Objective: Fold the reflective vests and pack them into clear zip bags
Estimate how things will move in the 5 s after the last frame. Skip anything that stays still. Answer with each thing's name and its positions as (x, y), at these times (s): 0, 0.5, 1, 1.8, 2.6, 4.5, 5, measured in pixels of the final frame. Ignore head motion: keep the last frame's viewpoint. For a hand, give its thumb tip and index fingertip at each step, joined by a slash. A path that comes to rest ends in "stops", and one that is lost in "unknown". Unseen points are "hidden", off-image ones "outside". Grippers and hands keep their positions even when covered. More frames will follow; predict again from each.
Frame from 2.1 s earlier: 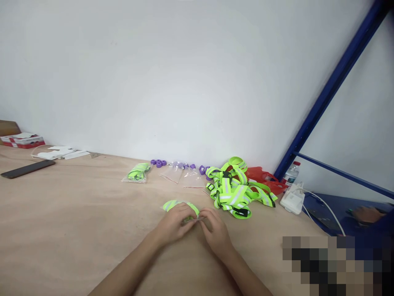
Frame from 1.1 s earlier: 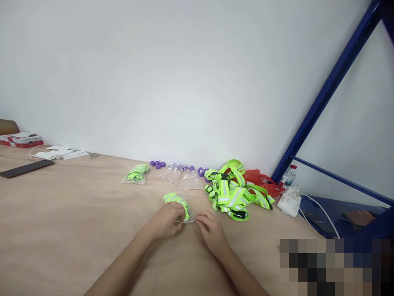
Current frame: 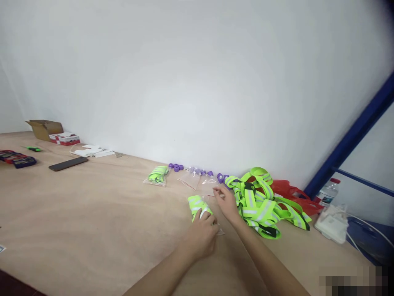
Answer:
folded reflective vest in clear zip bag: (200, 208) (193, 208) (189, 197) (176, 191) (173, 181) (177, 177) (177, 177)
neon green reflective strap vest: (255, 196) (255, 196) (255, 196) (255, 196) (255, 196) hidden (289, 134)
empty clear zip bag: (191, 179) (190, 178) (196, 175) (199, 183) stops
left hand: (214, 236)/(216, 234) (215, 240)/(223, 221) (199, 223)/(203, 216) (187, 202)/(183, 208) (172, 191)/(171, 193) (189, 192)/(191, 185) (264, 260)/(239, 202)
right hand: (213, 191)/(210, 189) (183, 191)/(185, 187) (198, 176)/(199, 175) (204, 194)/(203, 187) (213, 209)/(209, 206) unknown

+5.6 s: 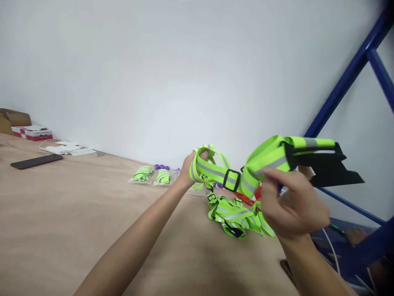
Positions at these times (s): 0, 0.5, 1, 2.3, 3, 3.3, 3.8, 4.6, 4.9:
neon green reflective strap vest: (237, 177) (195, 214) (183, 235) (199, 233) (187, 225) (189, 220) (192, 214) (188, 214) (188, 214)
left hand: (210, 149)/(210, 161) (203, 196)/(212, 191) (189, 212)/(194, 204) (179, 211)/(178, 209) (162, 186)/(170, 191) (158, 184)/(167, 185) (145, 182)/(158, 181) (121, 183)/(135, 183) (132, 178)/(139, 184)
right hand: (259, 175)/(253, 168) (220, 207)/(216, 207) (215, 214)/(214, 208) (219, 211)/(210, 215) (216, 220)/(213, 207) (223, 217)/(224, 208) (237, 210)/(227, 211) (235, 217)/(234, 219) (233, 211)/(239, 219)

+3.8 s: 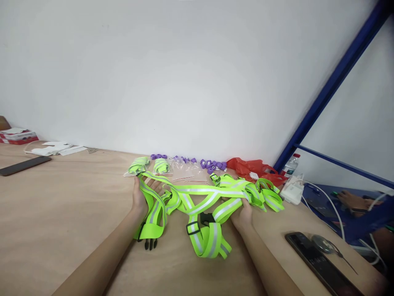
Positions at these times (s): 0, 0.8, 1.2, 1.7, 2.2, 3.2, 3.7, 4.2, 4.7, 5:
neon green reflective strap vest: (192, 201) (187, 202) (187, 202) (185, 207) (184, 200) (184, 201) (188, 200) (189, 200) (188, 205) (188, 204)
left hand: (138, 175)/(153, 172) (113, 178)/(128, 177) (123, 173)/(132, 178) (120, 174)/(127, 181) unknown
right hand: (239, 192)/(228, 194) (237, 200)/(236, 202) (235, 194)/(242, 201) (226, 210)/(225, 211) (232, 196)/(237, 199) (232, 197)/(231, 192) (245, 192)/(254, 207) (247, 191)/(254, 207) (249, 193)/(243, 206) (228, 198)/(229, 209)

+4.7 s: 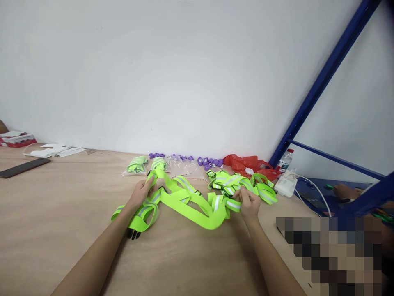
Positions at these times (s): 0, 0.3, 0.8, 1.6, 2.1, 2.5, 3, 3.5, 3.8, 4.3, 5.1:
neon green reflective strap vest: (183, 200) (184, 199) (183, 200) (184, 209) (184, 208) (183, 208) (184, 212) (188, 212) (193, 207) (203, 201) (197, 207)
left hand: (155, 177)/(154, 191) (159, 180)/(158, 184) (168, 189)/(167, 178) (177, 190)/(179, 187) (175, 188)/(179, 190) (175, 188)/(175, 200) (180, 192)/(184, 202) (174, 185)/(177, 197) (159, 175)/(157, 191) (153, 181)/(151, 182) (191, 211)/(193, 202)
right hand: (241, 186)/(237, 199) (221, 192)/(223, 203) (186, 225)/(184, 205) (181, 239)/(181, 212) (186, 217)/(183, 201) (188, 215)/(184, 199) (189, 219)/(183, 194) (192, 213)/(185, 201) (196, 205)/(194, 190) (212, 195)/(213, 184) (199, 201)/(195, 194)

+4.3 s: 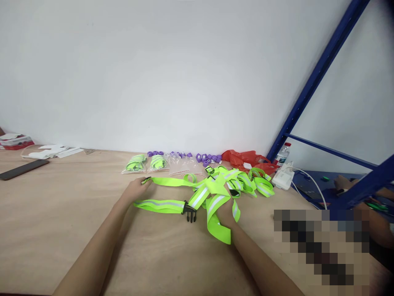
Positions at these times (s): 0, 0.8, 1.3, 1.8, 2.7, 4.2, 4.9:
neon green reflective strap vest: (202, 196) (195, 202) (193, 205) (193, 203) (191, 202) (188, 199) (187, 196)
left hand: (152, 178)/(151, 180) (190, 206)/(191, 197) (197, 221)/(196, 203) (195, 234)/(200, 209) (195, 227)/(195, 216) (161, 195)/(161, 196) (168, 196)/(164, 198)
right hand: (210, 189)/(211, 179) (197, 196)/(193, 190) (193, 206)/(194, 206) (196, 205)/(199, 210) (195, 201)/(198, 207) (212, 183)/(200, 192) (209, 186)/(198, 192)

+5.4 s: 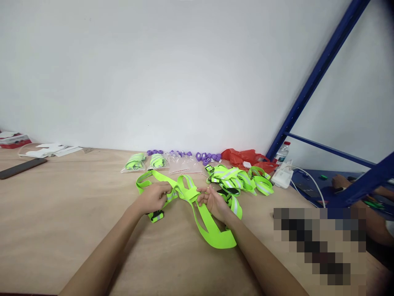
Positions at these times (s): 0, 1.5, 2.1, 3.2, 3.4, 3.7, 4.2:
left hand: (163, 199)/(163, 197) (162, 208)/(162, 204) (156, 173)/(156, 180) (180, 200)/(180, 194) (179, 201)/(180, 195) (177, 206)/(179, 196) (165, 214)/(166, 201)
right hand: (209, 185)/(198, 191) (207, 186)/(198, 192) (204, 191)/(195, 195) stops

